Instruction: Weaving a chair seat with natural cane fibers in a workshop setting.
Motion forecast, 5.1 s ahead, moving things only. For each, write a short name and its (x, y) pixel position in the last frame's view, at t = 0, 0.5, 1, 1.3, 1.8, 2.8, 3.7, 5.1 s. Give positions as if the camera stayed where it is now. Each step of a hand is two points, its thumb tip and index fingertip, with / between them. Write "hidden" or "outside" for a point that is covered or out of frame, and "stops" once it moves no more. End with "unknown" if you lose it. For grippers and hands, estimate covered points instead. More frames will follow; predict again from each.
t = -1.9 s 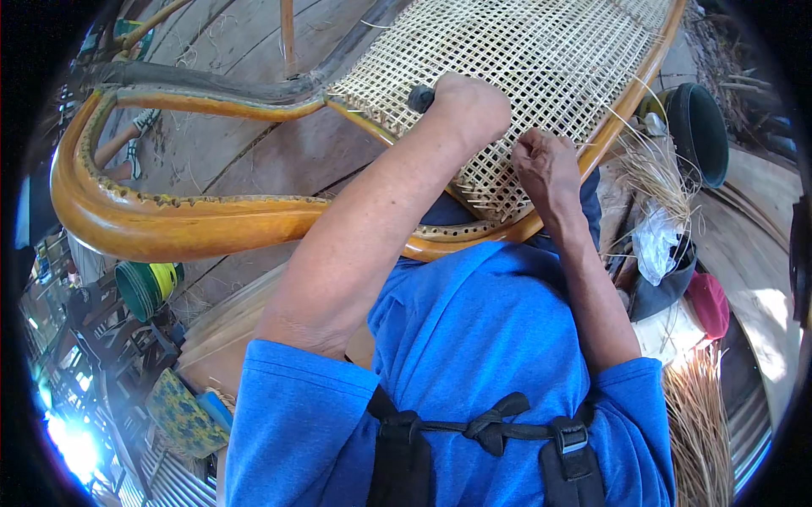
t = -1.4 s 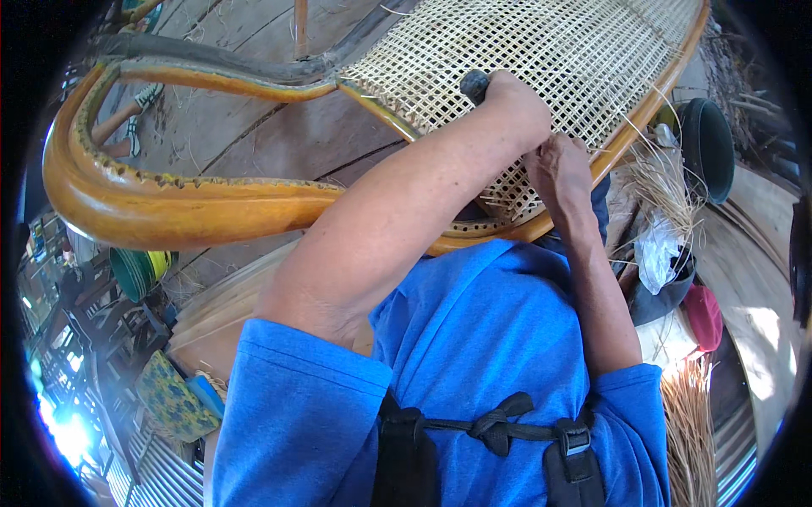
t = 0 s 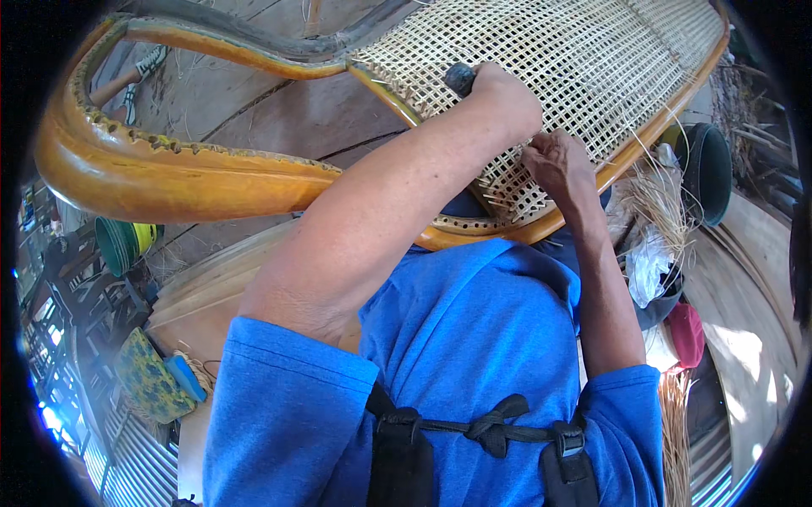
knife with black wrapped handle: (463, 80) (445, 82) (402, 62) (460, 111) (513, 123) (470, 111) (454, 109) (507, 137)
left hand: (509, 119)/(506, 121) (499, 123)/(502, 121) (474, 93)/(469, 87) (488, 128)/(480, 119) (497, 139)/(486, 131) (439, 122)/(438, 120) (454, 125)/(426, 115) (504, 128)/(488, 126)
right hand: (528, 150)/(531, 157) (526, 148)/(534, 149) (541, 150)/(547, 140) (549, 156)/(553, 156) (552, 156)/(558, 156) (544, 148)/(547, 140) (562, 108)/(558, 107) (561, 123)/(557, 127)

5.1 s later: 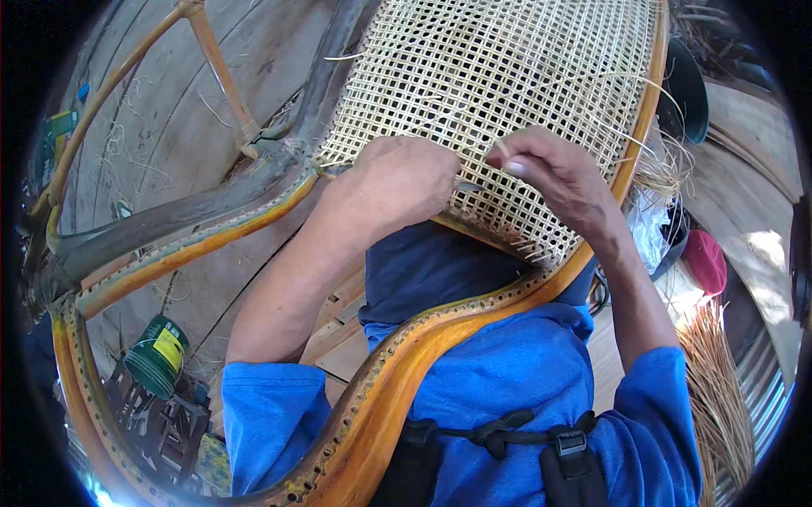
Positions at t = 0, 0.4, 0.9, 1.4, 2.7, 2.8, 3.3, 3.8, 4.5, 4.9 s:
knife with black wrapped handle: (454, 185) (400, 170) (410, 167) (385, 178) (370, 185) (385, 176) (387, 176) (347, 178) (388, 166) (378, 149)
left hand: (447, 179)/(429, 179) (481, 182)/(469, 187) (493, 190)/(486, 187) (447, 176)/(417, 178) (475, 195)/(458, 194) (468, 192)/(462, 192) (485, 194)/(469, 193) (466, 193)/(440, 189) (467, 195)/(460, 195) (463, 184)/(451, 181)
right hand: (506, 162)/(503, 161) (539, 191)/(547, 192) (540, 200)/(554, 205) (531, 196)/(527, 178) (529, 209)/(532, 202) (533, 209)/(535, 203) (526, 198)/(530, 199) (504, 200)/(510, 200) (513, 204)/(519, 204) (517, 203)/(515, 190)

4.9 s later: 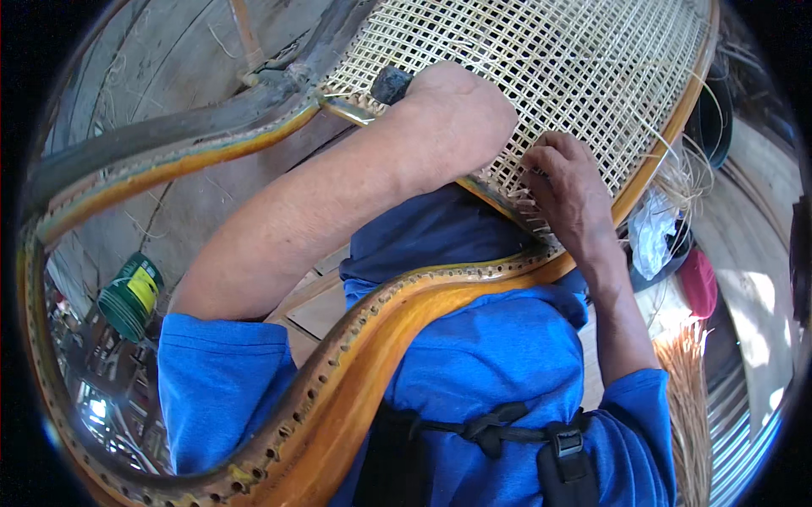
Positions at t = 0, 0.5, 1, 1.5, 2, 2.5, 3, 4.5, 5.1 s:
knife with black wrapped handle: (393, 86) (362, 85) (370, 78) (330, 84) (274, 130) (539, 185) (593, 195) (632, 224) (634, 154)
short cane strand: hidden hidden hidden hidden hidden hidden (496, 159) (387, 165) (360, 177)
left hand: (481, 140)/(467, 135) (451, 129)/(441, 125) (449, 127)/(443, 125) (429, 127)/(415, 123) (417, 139)/(382, 134) (588, 148)/(562, 169) (495, 158)/(463, 151) (361, 198)/(340, 200) (300, 254)/(308, 255)
right hand: (534, 173)/(534, 159) (543, 169)/(542, 149) (555, 165)/(539, 143) (545, 160)/(536, 146) (596, 129)/(587, 121) (545, 245)/(512, 197) (592, 221)/(600, 178) (648, 231)/(630, 203) (641, 157)/(644, 151)

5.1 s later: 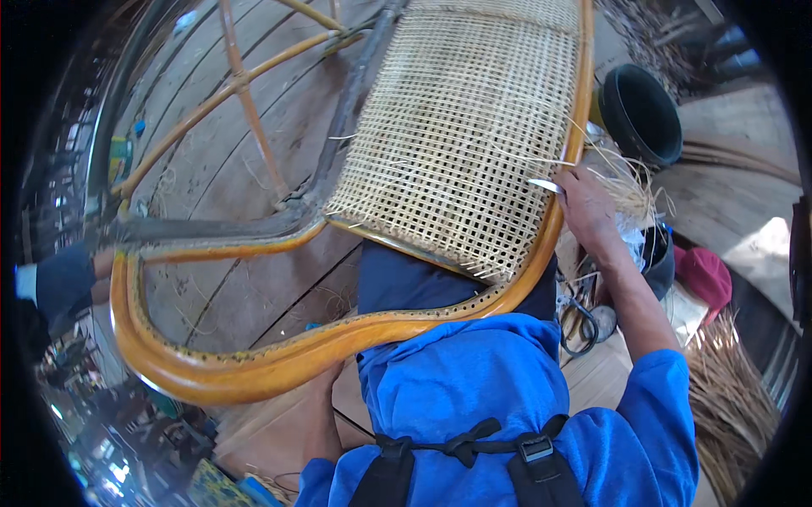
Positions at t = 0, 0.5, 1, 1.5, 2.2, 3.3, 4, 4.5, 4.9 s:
wooden chair with woven cane seat: (438, 162) (430, 159) (439, 164) (495, 136) stops
knife with black wrapped handle: (556, 189) (546, 172) (710, 223) (642, 285) hidden hidden hidden hidden hidden
black-handled scissors: (577, 319) (577, 319) (577, 319) (577, 319) (593, 302) (601, 259) (612, 288) (619, 267) (608, 308)
short cane strand: (348, 261) (321, 266) (470, 278) (603, 287) (585, 242) (599, 238) (583, 234) hidden hidden
left hand: (326, 339)/(333, 342) (314, 291)/(334, 298) (255, 354)/(263, 338) (575, 309)/(566, 311) (578, 253)/(574, 254) (594, 246)/(587, 248) (594, 228)/(584, 229) (600, 210)/(596, 202) (579, 243)/(576, 240)
right hand: (562, 189)/(564, 182) (548, 184)/(557, 183) (699, 225)/(699, 229) (635, 280)/(625, 290) (598, 315)/(603, 302) (595, 276)/(598, 262) (603, 297)/(597, 295) (607, 277)/(602, 274) (598, 316)/(598, 318)

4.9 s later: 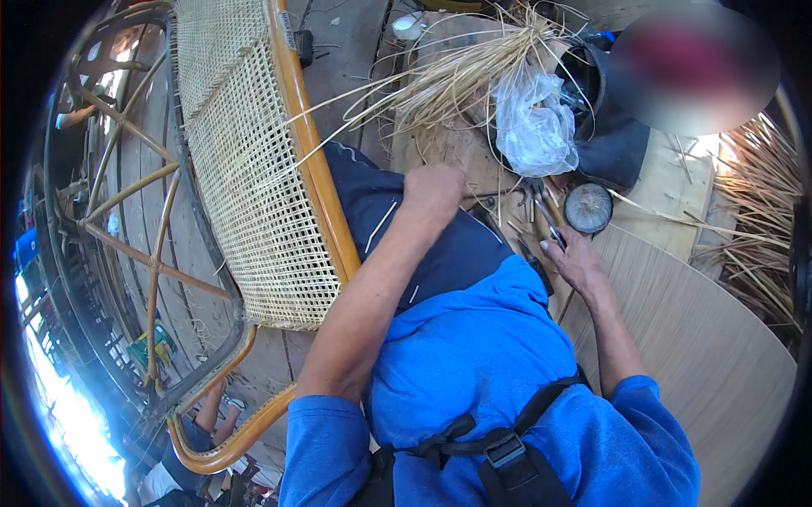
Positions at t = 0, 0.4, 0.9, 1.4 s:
black-handled scissors: (552, 228) (555, 223) (544, 216) (508, 255)
thin curved cane strand: hidden (443, 147) (408, 202) (413, 271)
left hand: (451, 188)/(450, 186) (465, 184)/(459, 181) (375, 250)/(383, 253) (401, 285)/(403, 284)
right hand: (546, 242)/(556, 239) (547, 239)/(557, 240) (537, 231)/(557, 201) (426, 256)/(423, 257)

